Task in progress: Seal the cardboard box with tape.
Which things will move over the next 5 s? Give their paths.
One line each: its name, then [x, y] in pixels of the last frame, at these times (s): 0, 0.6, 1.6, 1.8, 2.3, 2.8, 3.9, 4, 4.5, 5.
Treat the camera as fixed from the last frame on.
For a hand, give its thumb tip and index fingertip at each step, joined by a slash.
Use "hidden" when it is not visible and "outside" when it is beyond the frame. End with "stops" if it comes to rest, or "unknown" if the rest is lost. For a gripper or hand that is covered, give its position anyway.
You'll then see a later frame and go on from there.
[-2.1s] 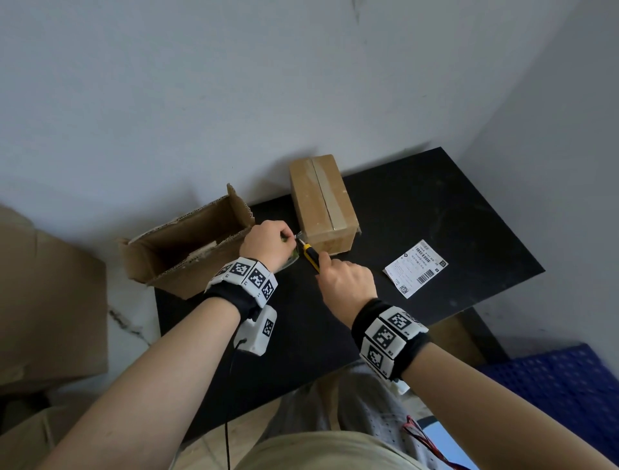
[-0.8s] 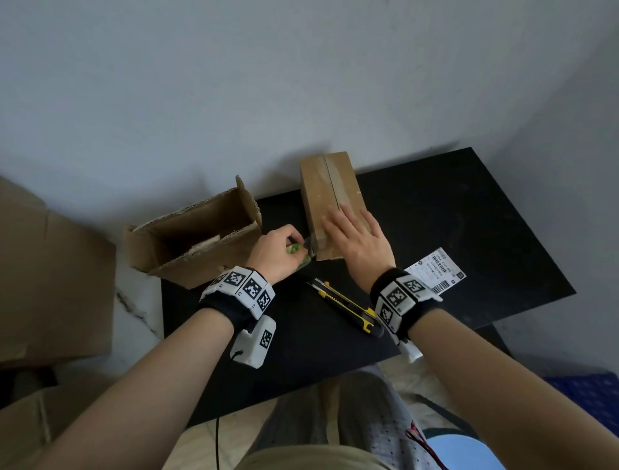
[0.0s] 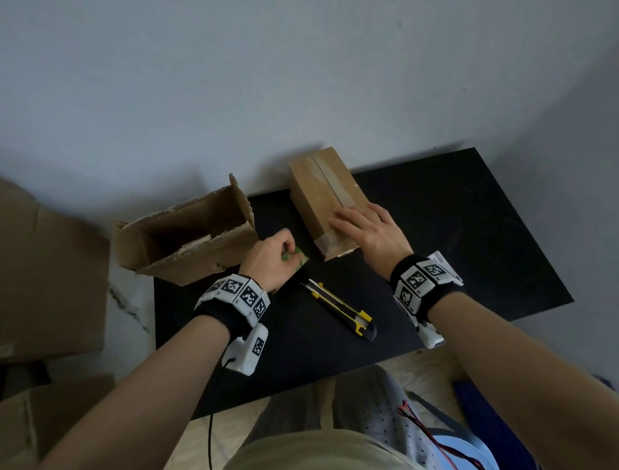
small closed cardboard box: [328, 201] [333, 201] [345, 203] [343, 202] [341, 200] [340, 200] [347, 196] [343, 196] [344, 191] [356, 205]
roll of clear tape with green core: [293, 260] [275, 268] [283, 279] stops
left hand: [301, 254]/[294, 251] [297, 280]/[288, 264] [337, 253]/[318, 232] [322, 254]/[313, 227] [331, 244]/[328, 223] [340, 241]/[327, 228] [342, 242]/[350, 222] [336, 230]/[342, 211] [368, 216]/[370, 200] [355, 209]/[346, 181]
right hand: [361, 248]/[332, 219] [361, 250]/[332, 212] [393, 251]/[376, 209] [396, 228]/[378, 199] [378, 224]/[364, 204] [372, 224]/[361, 205] [359, 231]/[363, 186] [354, 233]/[371, 180] [355, 231]/[377, 185] [386, 231]/[379, 173]

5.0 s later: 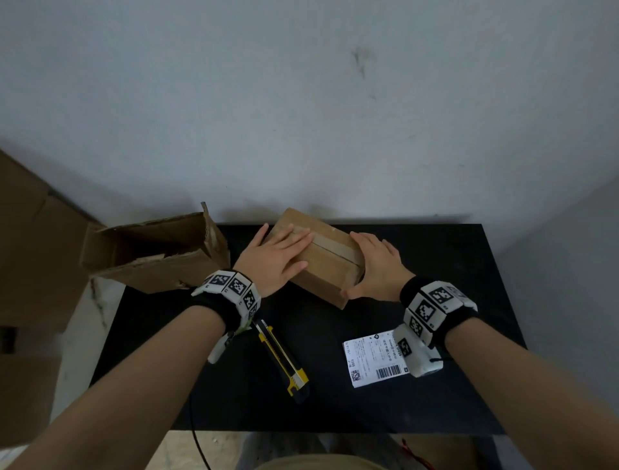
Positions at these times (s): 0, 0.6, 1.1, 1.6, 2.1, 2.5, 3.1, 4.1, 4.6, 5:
roll of clear tape with green core: [226, 313] [226, 313] [226, 313] [226, 313] [226, 313] [226, 313] [219, 332] [230, 312] [236, 326] [246, 302]
yellow and black utility knife: [282, 360] [282, 360] [282, 360] [282, 360] [282, 360] [275, 361] [269, 344] [276, 361] stops
left hand: [307, 262]/[313, 232] [290, 297]/[294, 249] [276, 281]/[269, 230] [277, 299]/[282, 260] [247, 302]/[260, 277] [219, 351]/[234, 320] [214, 351]/[222, 333] [226, 306]/[226, 307] [244, 316]/[239, 322] [258, 278]/[242, 295]
right hand: [339, 291]/[351, 231] [365, 258]/[380, 218] [326, 287]/[331, 271] [331, 281]/[336, 257] [305, 288]/[304, 276] [268, 345]/[265, 338] [255, 347]/[259, 327] [242, 298]/[241, 297] [286, 291]/[288, 293] [334, 283]/[333, 287]

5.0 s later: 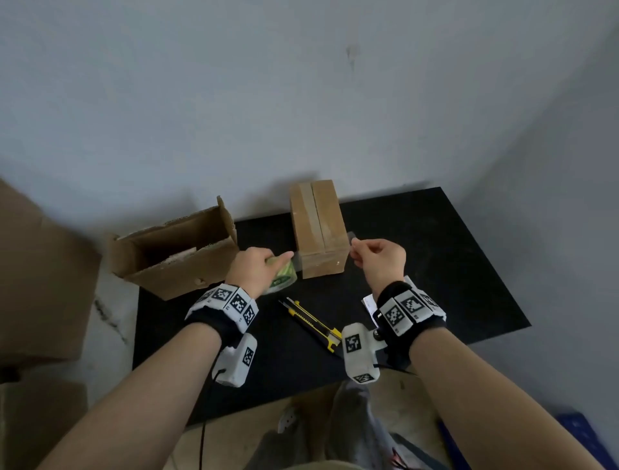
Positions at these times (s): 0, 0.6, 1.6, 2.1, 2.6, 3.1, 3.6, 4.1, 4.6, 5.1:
roll of clear tape with green core: [280, 276] [283, 263] [287, 269] [280, 264] [275, 268] [273, 270] [273, 280] [276, 282] [278, 283] [275, 289]
yellow and black utility knife: [313, 325] [313, 325] [313, 325] [313, 325] [300, 313] [313, 325] [316, 304] [309, 281] [304, 281] [324, 326]
left hand: [291, 250]/[275, 270] [300, 243]/[283, 257] [290, 250]/[293, 251] [290, 256]/[291, 253] [283, 256]/[287, 251] [281, 259]/[281, 255] [283, 256]/[285, 258] [286, 257]/[288, 260] [288, 263]/[291, 267] [285, 277]/[284, 274]
right hand: [356, 240]/[356, 243] [357, 246]/[357, 249] [316, 271]/[307, 241] [320, 270]/[306, 239] [303, 322]/[312, 300] [312, 333]/[320, 316] [307, 309]/[316, 290] [308, 298]/[313, 281] [326, 303]/[318, 292] [321, 330]/[324, 311]

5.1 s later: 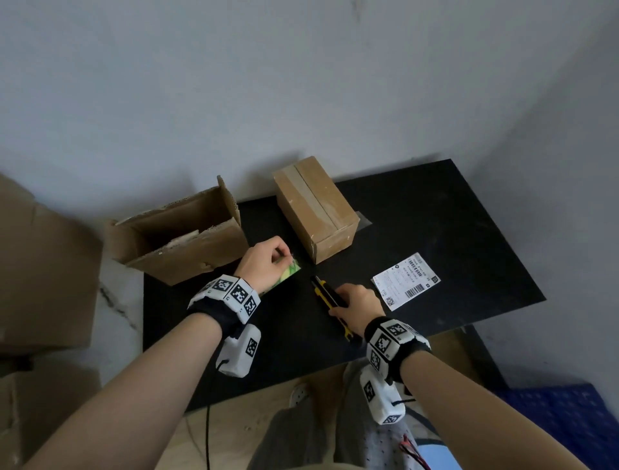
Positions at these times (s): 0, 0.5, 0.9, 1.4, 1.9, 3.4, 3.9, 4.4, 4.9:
small closed cardboard box: [316, 209] [316, 209] [316, 209] [316, 209] [329, 205] [324, 204] stops
roll of clear tape with green core: [282, 270] [269, 273] [268, 283] [261, 287] stops
yellow and black utility knife: [334, 306] [323, 297] [346, 299] stops
left hand: [291, 258]/[290, 255] [285, 280]/[287, 264] [295, 290]/[297, 277] [304, 257]/[303, 240] [314, 254]/[306, 230] [318, 242]/[316, 229] [321, 242]/[314, 227] [322, 244]/[315, 230] [331, 239]/[315, 234]
right hand: [331, 311]/[333, 291] [325, 303]/[327, 285] [335, 291]/[334, 280] [370, 231]/[360, 223] [368, 235]/[360, 201] [356, 221]/[344, 210] [357, 226]/[349, 215] [337, 242]/[322, 224] [354, 228]/[338, 206]

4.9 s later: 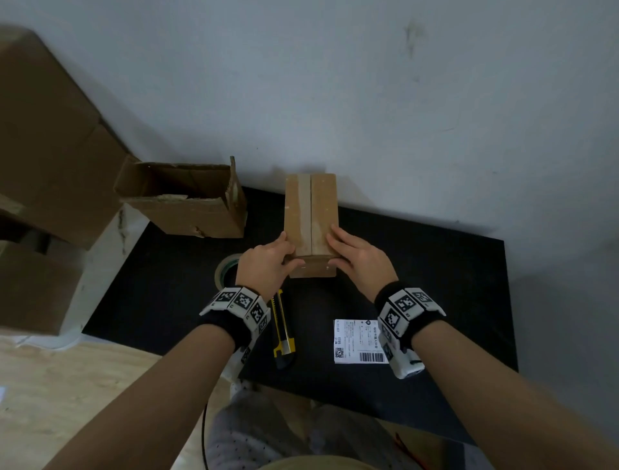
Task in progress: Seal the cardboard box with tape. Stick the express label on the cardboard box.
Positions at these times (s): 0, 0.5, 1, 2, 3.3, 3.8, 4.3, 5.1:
small closed cardboard box: [311, 224] [308, 220] [296, 218] [350, 242] stops
white printed express label: [361, 341] [361, 341] [361, 341] [361, 341] [369, 342] [374, 345] [377, 350] [332, 311]
left hand: [301, 261]/[291, 249] [314, 245]/[303, 233] [310, 241]/[279, 217] [321, 260]/[319, 236] [339, 334]/[347, 317] [346, 330]/[351, 315] [356, 334]/[361, 330] [345, 261]/[343, 262]
right hand: [332, 262]/[328, 232] [345, 248]/[333, 234] [338, 247]/[342, 239] [375, 278]/[379, 257] [383, 366]/[371, 339] [381, 376]/[367, 353] [400, 359]/[399, 337] [362, 262]/[358, 267]

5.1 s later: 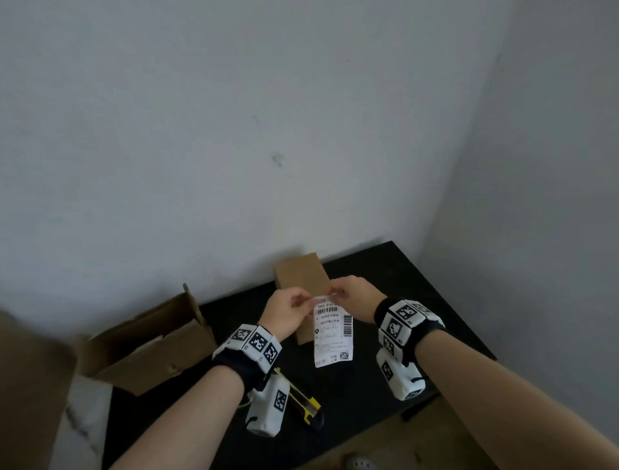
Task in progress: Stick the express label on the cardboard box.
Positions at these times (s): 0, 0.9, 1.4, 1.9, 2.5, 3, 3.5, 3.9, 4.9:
white printed express label: [333, 331] [288, 312] [270, 316] [291, 302] [308, 298] [291, 296] [287, 295] [295, 269] [305, 279]
white label backing paper: hidden hidden hidden [260, 310] [249, 339] [239, 338] stops
left hand: [318, 299]/[316, 302] [280, 279]/[283, 279] [269, 288]/[273, 288] [236, 314]/[238, 310] [220, 334]/[221, 332] [271, 310]/[264, 304] [275, 305]/[272, 307] [288, 296]/[287, 290] [306, 303]/[291, 290]
right hand: [328, 294]/[327, 300] [283, 283]/[280, 279] [282, 287]/[278, 287] [310, 287]/[308, 285] [335, 284]/[333, 282] [314, 282]/[313, 279] [306, 271]/[308, 270] [318, 282]/[325, 281] [322, 298]/[328, 286]

